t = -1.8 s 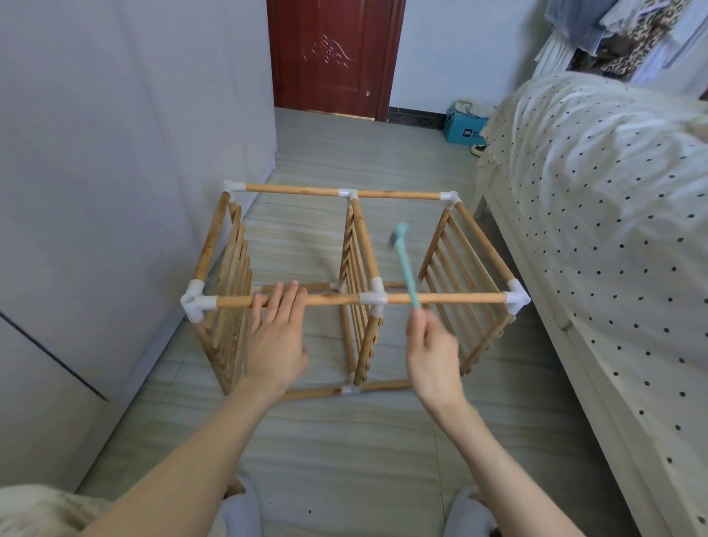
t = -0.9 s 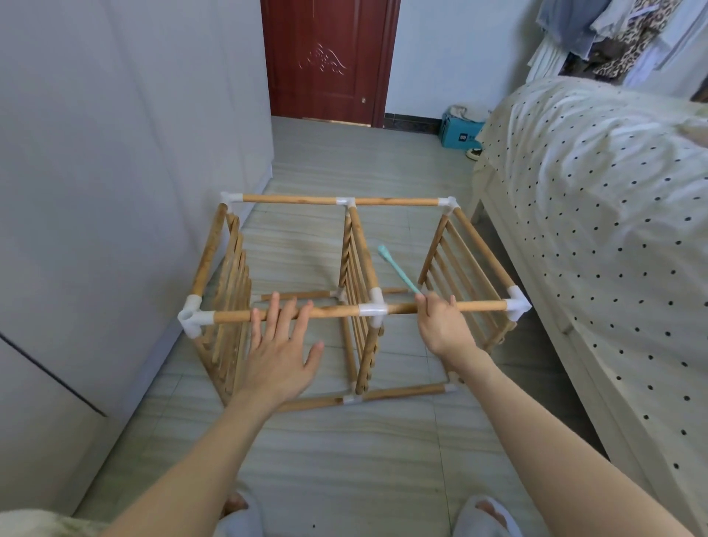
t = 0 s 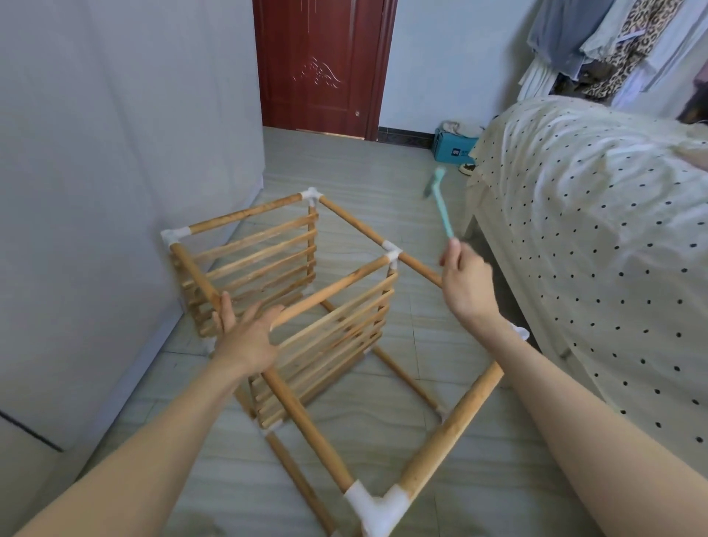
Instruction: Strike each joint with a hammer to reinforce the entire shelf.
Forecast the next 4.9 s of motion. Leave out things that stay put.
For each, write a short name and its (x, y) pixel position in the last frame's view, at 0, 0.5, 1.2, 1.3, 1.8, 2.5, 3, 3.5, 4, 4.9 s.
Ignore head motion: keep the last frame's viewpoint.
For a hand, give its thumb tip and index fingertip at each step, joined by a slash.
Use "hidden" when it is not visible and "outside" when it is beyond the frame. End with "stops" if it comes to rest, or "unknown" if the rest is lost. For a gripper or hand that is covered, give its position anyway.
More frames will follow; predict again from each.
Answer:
wooden slatted shelf: (332, 343) (327, 341) (328, 341) (328, 340) (331, 331) (334, 309) (335, 308) (334, 306) (342, 302) (330, 305)
small teal hammer: (441, 205) (414, 237) (413, 264) (410, 265) (385, 306) (361, 399) (401, 336) (394, 343) (471, 335) (504, 295)
left hand: (264, 339)/(279, 296) (257, 338)/(275, 295) (258, 334)/(276, 295) (258, 323)/(267, 289) (313, 371)/(271, 351) (278, 356)/(305, 307) (277, 362)/(305, 310) (278, 364)/(307, 310) (332, 335)/(337, 333) (295, 359)/(307, 325)
right hand: (453, 236)/(442, 261) (425, 256)/(413, 279) (425, 284)/(416, 308) (424, 287)/(418, 311) (403, 340)/(386, 368) (378, 432)/(374, 452) (403, 420)/(388, 437) (415, 410)/(412, 431) (488, 382)/(473, 414) (527, 332)/(510, 348)

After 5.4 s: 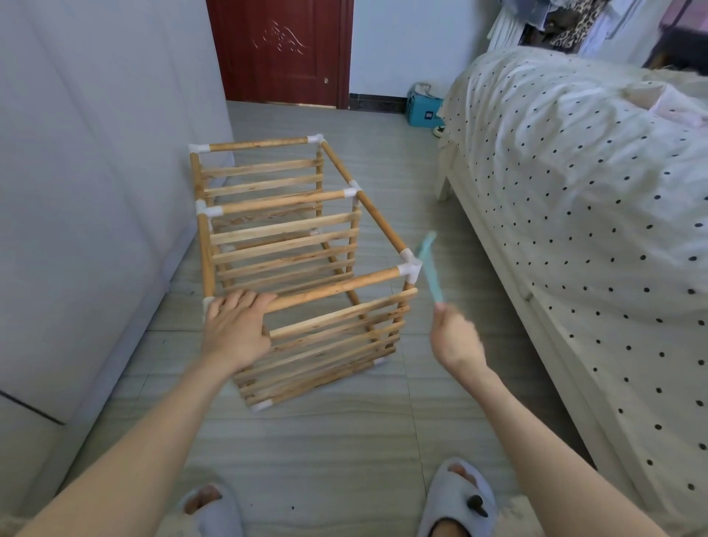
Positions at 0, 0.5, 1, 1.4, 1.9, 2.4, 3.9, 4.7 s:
wooden slatted shelf: (297, 264) (296, 264) (303, 256) (308, 247) (290, 270) (268, 271) (275, 263) (280, 261)
small teal hammer: (430, 269) (464, 256) (446, 240) (338, 145) (266, 253) (183, 175) (372, 110) (380, 153)
left hand: (262, 320)/(277, 283) (273, 304)/(276, 289) (260, 295)/(265, 288) (242, 336)/(252, 328) (236, 290)/(254, 296) (205, 292)/(190, 274) stops
right hand: (448, 294)/(439, 313) (461, 286)/(445, 301) (432, 261)/(413, 261) (343, 185)/(340, 204) (269, 288)/(274, 301) (214, 180)/(228, 211) (376, 153)/(367, 172) (392, 184)/(386, 206)

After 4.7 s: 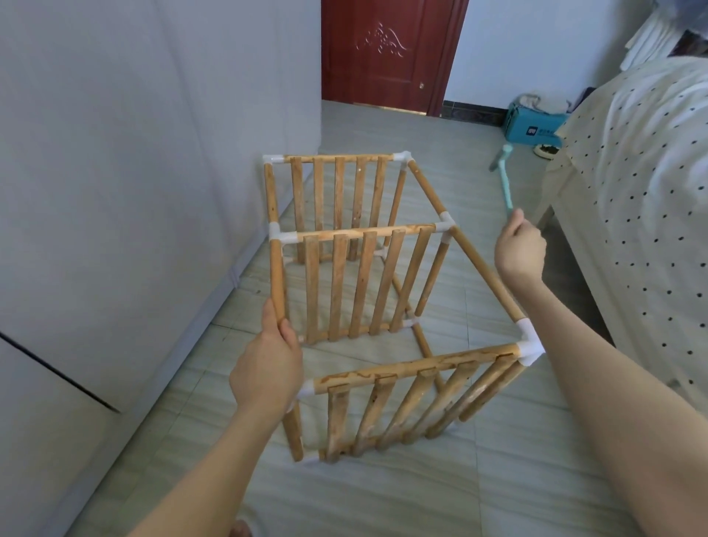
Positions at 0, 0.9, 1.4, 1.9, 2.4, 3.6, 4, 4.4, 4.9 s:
wooden slatted shelf: (363, 295) (366, 294) (373, 305) (372, 305) (372, 311) (369, 308) (384, 309) (387, 305) (437, 302)
small teal hammer: (504, 180) (464, 219) (649, 254) (627, 346) (536, 379) (406, 359) (603, 328) (592, 301) (502, 179)
left hand: (278, 317)/(267, 292) (282, 317)/(273, 295) (283, 303)/(279, 278) (284, 307)/(275, 284) (289, 310)/(276, 287) (290, 312)/(282, 288) (440, 369)/(423, 335) (426, 357)/(407, 354) (363, 373)/(369, 371)
right hand: (515, 220)/(497, 245) (501, 232)/(496, 242) (660, 319)/(621, 329) (642, 400)/(600, 416) (551, 416)/(526, 439) (431, 410)/(413, 433) (584, 358)/(553, 355) (569, 320)/(540, 316) (490, 230)/(472, 252)

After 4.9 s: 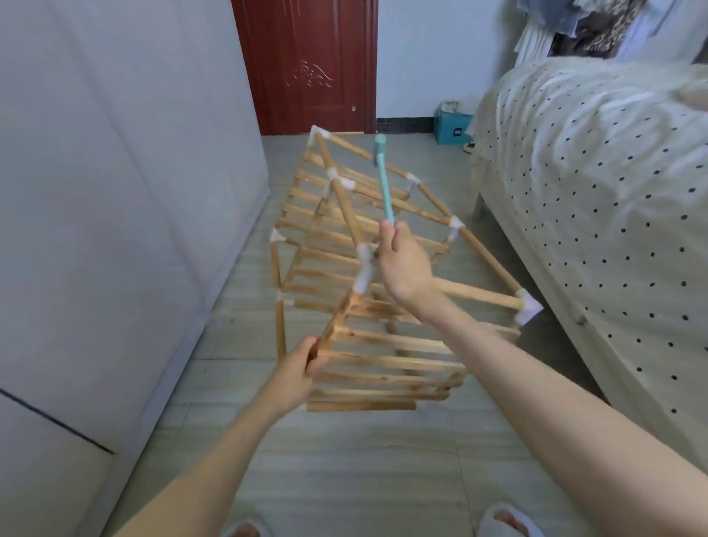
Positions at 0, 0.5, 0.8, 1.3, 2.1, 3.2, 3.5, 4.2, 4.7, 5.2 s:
wooden slatted shelf: (365, 282) (342, 309) (340, 307) (336, 301) (348, 300) (362, 316) (365, 319) (359, 318) (357, 322) (378, 309)
small teal hammer: (384, 179) (295, 289) (273, 203) (278, 261) (449, 184) (666, 231) (548, 288) (333, 308) (471, 334) (505, 303)
left hand: (324, 357)/(327, 353) (269, 389)/(280, 391) (283, 319)/(274, 303) (286, 323)/(269, 300) (287, 324)/(273, 299) (281, 323)/(273, 306) (284, 325)/(278, 306) (274, 350)/(284, 332) (309, 341)/(319, 328) (399, 319)/(394, 314)
right hand: (385, 218)/(379, 237) (306, 314)/(299, 342) (298, 220)/(294, 249) (300, 267)/(306, 286) (452, 218)/(451, 233) (641, 297)/(618, 331) (574, 328)/(574, 366) (372, 358)/(379, 405) (463, 358)/(451, 381) (473, 320)/(460, 332)

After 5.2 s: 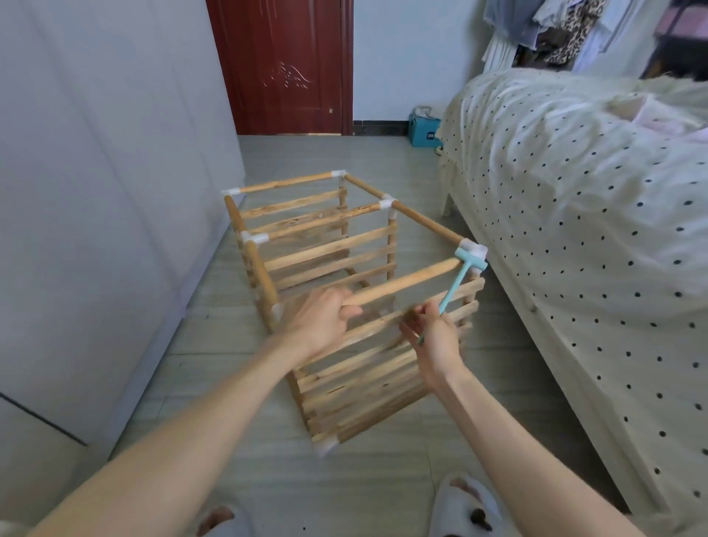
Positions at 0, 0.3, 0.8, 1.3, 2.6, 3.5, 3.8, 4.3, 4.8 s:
wooden slatted shelf: (343, 293) (381, 265) (329, 257) (311, 273) (342, 252) (360, 257) (359, 255) (358, 256) (328, 254)
small teal hammer: (455, 286) (499, 94) (345, 52) (274, 121) (248, 64) outside (695, 35) (516, 162) (360, 121)
left hand: (361, 301)/(357, 298) (353, 125)/(356, 123) (217, 139)/(227, 135) (184, 172)/(201, 159) (249, 222)/(247, 209) (316, 250)/(316, 193) (311, 259)/(312, 193) (308, 262)/(313, 193) (220, 222)/(216, 156)
right hand: (428, 302)/(415, 312) (457, 119)/(448, 128) (338, 90)/(323, 108) (301, 159)/(310, 175) (297, 101)/(294, 153) (698, 28)/(648, 102) (671, 125)/(634, 178) (538, 187)/(533, 230) (393, 139)/(390, 179)

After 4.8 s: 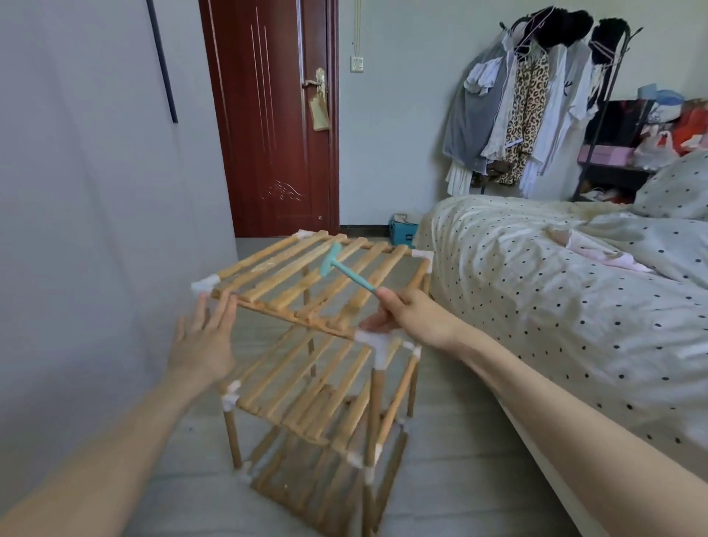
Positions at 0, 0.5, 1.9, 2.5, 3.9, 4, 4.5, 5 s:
wooden slatted shelf: (323, 376) (320, 383) (292, 374) (293, 373) (286, 387) stops
small teal hammer: (350, 272) (425, 254) (414, 289) (430, 284) (427, 221) (466, 206) (442, 216) (421, 284)
left hand: (225, 346)/(228, 289) (354, 346)/(348, 318) (234, 352)/(238, 305) (338, 342)/(333, 285) (304, 314)/(300, 296) stops
right hand: (376, 285)/(375, 316) (442, 275)/(426, 297) (436, 301)/(439, 328) (448, 301)/(454, 336) (440, 248)/(432, 270) (448, 253)/(446, 270) (453, 247)/(449, 264) (439, 306)/(436, 317)

